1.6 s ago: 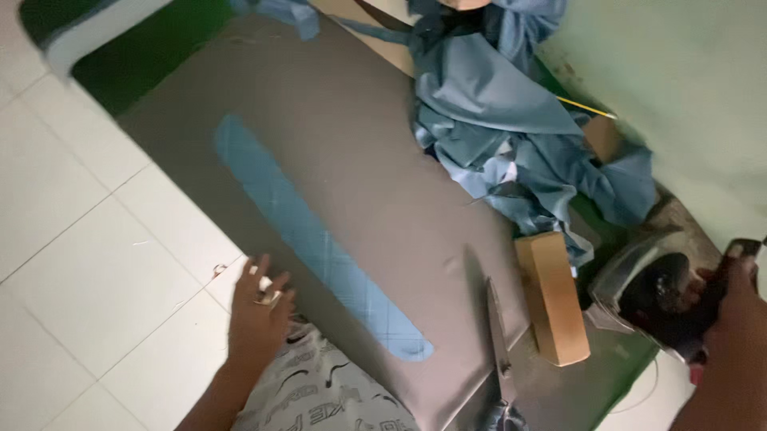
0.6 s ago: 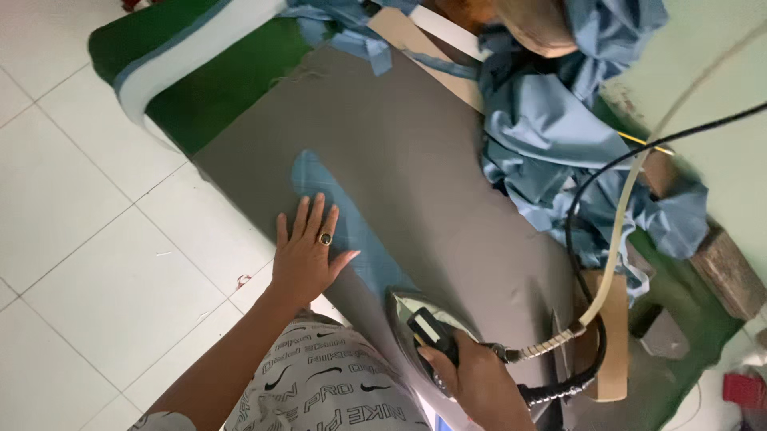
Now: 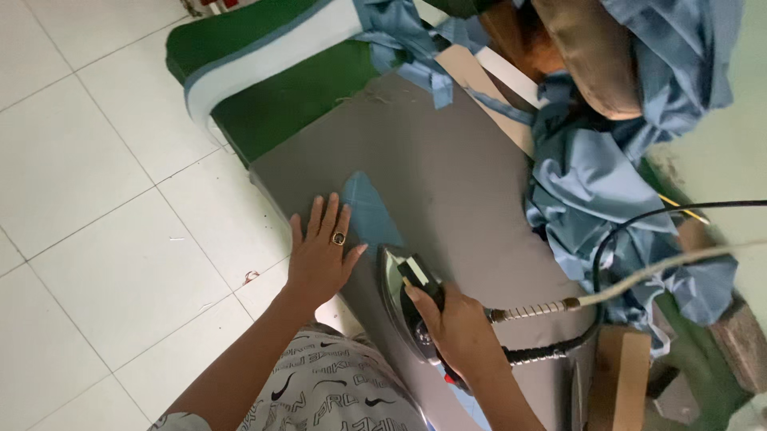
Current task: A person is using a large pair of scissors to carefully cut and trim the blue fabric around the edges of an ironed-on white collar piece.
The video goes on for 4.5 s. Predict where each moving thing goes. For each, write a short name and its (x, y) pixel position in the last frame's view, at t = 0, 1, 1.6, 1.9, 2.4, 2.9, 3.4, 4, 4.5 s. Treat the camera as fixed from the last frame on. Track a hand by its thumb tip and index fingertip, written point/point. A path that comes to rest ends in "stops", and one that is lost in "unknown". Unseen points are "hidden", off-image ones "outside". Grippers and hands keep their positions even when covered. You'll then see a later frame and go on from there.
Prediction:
steam iron with black handle: (422, 311) (383, 237) (377, 221) (376, 216) (375, 211) (374, 203) (372, 192) (404, 280) (411, 296)
left hand: (365, 252)/(348, 213) (348, 240)/(339, 208) (341, 245)/(339, 208) (340, 247)/(338, 207) (343, 251)/(339, 208) (343, 250)/(340, 208) (342, 250)/(340, 209) (354, 235)/(363, 197) (353, 232)/(356, 194)
right hand: (415, 297)/(438, 314) (379, 197)/(400, 223) (370, 176)/(392, 208) (371, 170)/(395, 197) (370, 164)/(392, 197) (365, 159)/(388, 189) (353, 151)/(380, 187) (396, 246)/(415, 267) (402, 266)/(420, 287)

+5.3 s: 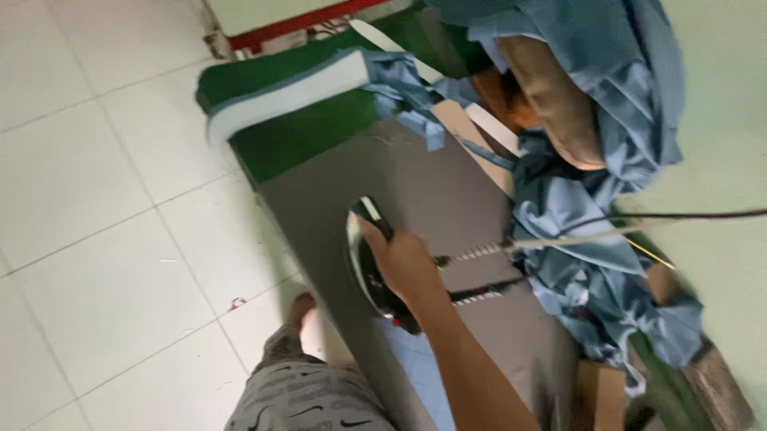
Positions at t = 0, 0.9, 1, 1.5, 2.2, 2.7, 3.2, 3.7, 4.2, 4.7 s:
steam iron with black handle: (381, 266) (374, 237) (373, 237) (400, 307) (414, 340) (428, 354) (421, 353) (408, 339) (400, 325) (394, 307)
left hand: (410, 286)/(400, 272) (332, 263)/(326, 259) (319, 262)/(322, 247) (350, 289)/(353, 249) (358, 284)/(353, 250) (360, 285)/(353, 250) (360, 284)/(354, 250) (356, 284)/(354, 251) (353, 281)/(352, 248) (343, 266)/(341, 235)
right hand: (364, 233)/(388, 270) (355, 199)/(377, 227) (354, 199)/(378, 216) (385, 271)/(404, 296) (401, 307)/(420, 327) (425, 317)/(435, 342) (413, 313)/(424, 340) (400, 299)/(414, 329) (393, 286)/(410, 305) (385, 270)/(400, 288)

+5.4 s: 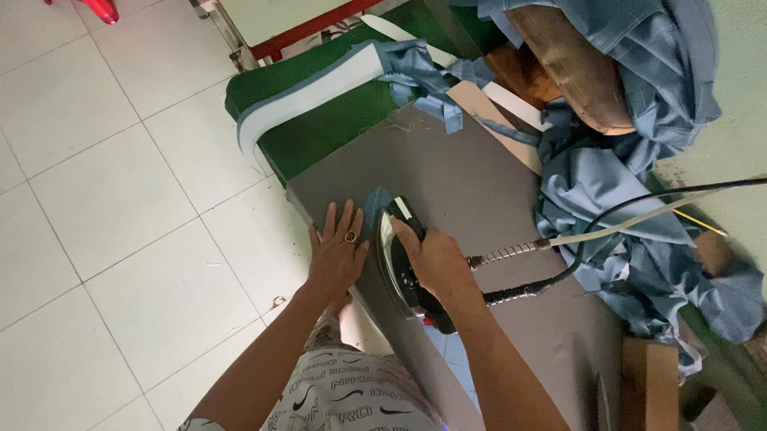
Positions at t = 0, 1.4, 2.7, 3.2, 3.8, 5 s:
steam iron with black handle: (411, 263) (402, 244) (389, 217) (384, 207) (384, 204) (388, 196)
right hand: (399, 231)/(417, 263) (388, 203)/(407, 236) (376, 177)/(394, 214) (370, 165)/(388, 208) (370, 163)/(390, 197) (376, 155)/(394, 187)

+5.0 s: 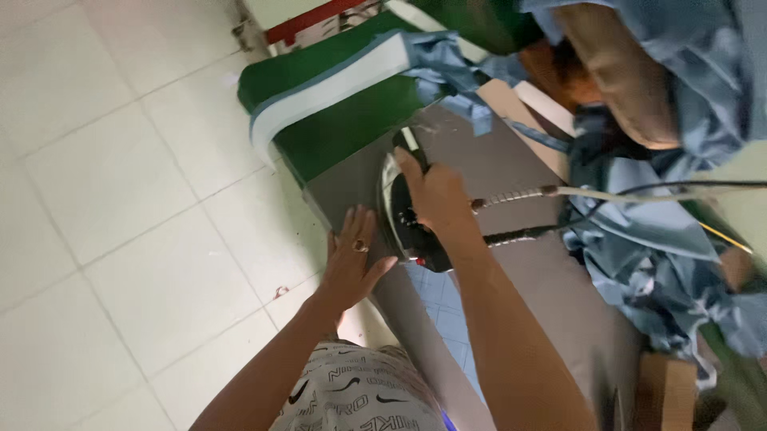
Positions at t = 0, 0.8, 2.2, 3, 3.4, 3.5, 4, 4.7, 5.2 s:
steam iron with black handle: (413, 205) (494, 346) outside outside (494, 371) (490, 357) (470, 289) (447, 238) (441, 256)
rectangular wooden block: (665, 394) (665, 394) (728, 429) (456, 293) (418, 219) (419, 205) (445, 165) (453, 163) (460, 165)
left hand: (394, 264)/(372, 218) (486, 242)/(492, 216) (623, 385)/(682, 382) (410, 298)/(449, 310) (381, 233)/(417, 229) (385, 221)/(419, 212) (414, 194)/(446, 175) (436, 187)/(456, 175) (435, 192)/(461, 176)
right hand: (404, 162)/(419, 194) (477, 302)/(481, 324) outside (518, 419)/(523, 427) (467, 361)/(475, 364) (465, 349)/(469, 354) (441, 275)/(447, 284) (417, 215)/(422, 236) (414, 234)/(421, 251)

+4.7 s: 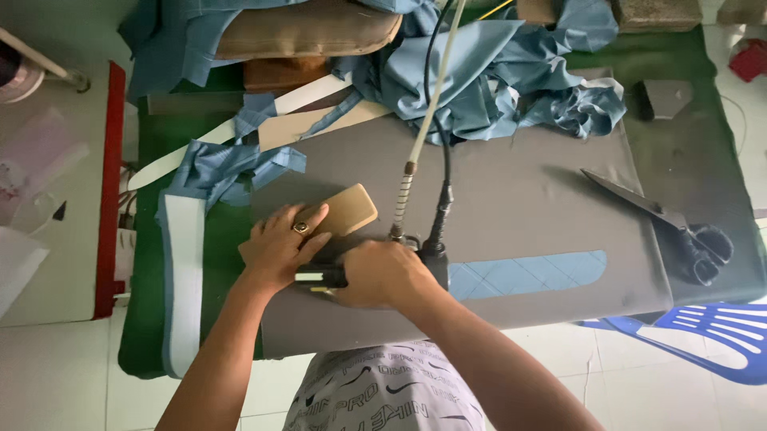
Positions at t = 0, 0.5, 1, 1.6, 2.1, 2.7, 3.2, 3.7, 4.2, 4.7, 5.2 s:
steam iron with black handle: (374, 273) (387, 286) (413, 279) (419, 281) (428, 283) (443, 284) (455, 282) (479, 281) (483, 279) (551, 269) (609, 261)
rectangular wooden block: (309, 230) (320, 223) (321, 224) (324, 225) (324, 226) (323, 227) (323, 226) (344, 250) (359, 272) (432, 269) (496, 261)
left hand: (327, 242)/(326, 213) (331, 245)/(329, 210) (332, 247)/(329, 210) (333, 247)/(330, 210) (332, 249)/(330, 211) (333, 247)/(329, 209) (330, 250)/(330, 207) (346, 284)/(344, 240) (367, 314)/(379, 273) (420, 317)/(435, 269) (474, 310)/(487, 266)
right hand: (339, 294)/(361, 294) (354, 306)/(375, 301) (383, 303)/(394, 294) (389, 307)/(401, 295) (396, 308)/(409, 299) (414, 304)/(422, 290) (428, 299)/(435, 291) (452, 298)/(459, 285) (455, 292)/(464, 281) (528, 261)/(537, 271) (589, 253)/(596, 269)

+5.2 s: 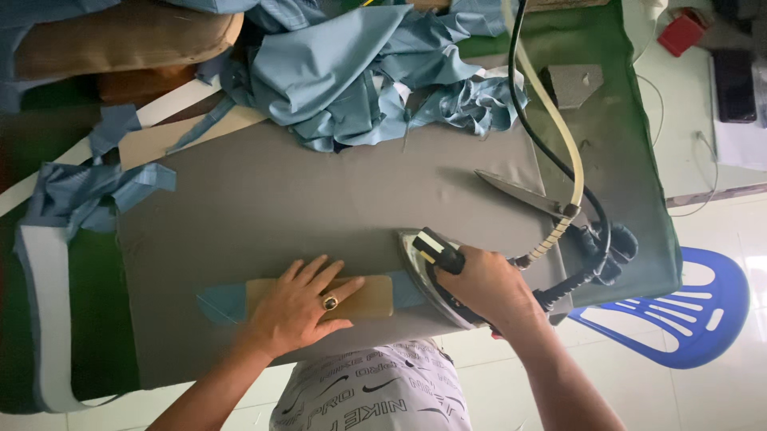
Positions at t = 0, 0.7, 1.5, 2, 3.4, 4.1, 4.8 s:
steam iron with black handle: (467, 281) (487, 278) (411, 289) (392, 291) (281, 309) (230, 312) (206, 316)
rectangular wooden block: (319, 299) (329, 302) (233, 320) (216, 325) (128, 273) stops
left hand: (351, 331)/(363, 285) (361, 333)/(369, 285) (273, 340)/(267, 290) (255, 345)/(249, 294) (161, 276)/(140, 246) (183, 354)/(152, 342) (183, 357)/(150, 344)
right hand: (444, 274)/(460, 288) (467, 302)/(479, 278) (400, 317)/(407, 294) (381, 321)/(392, 304) (258, 338)/(278, 315) (200, 338)/(227, 326) (169, 342)/(203, 319)

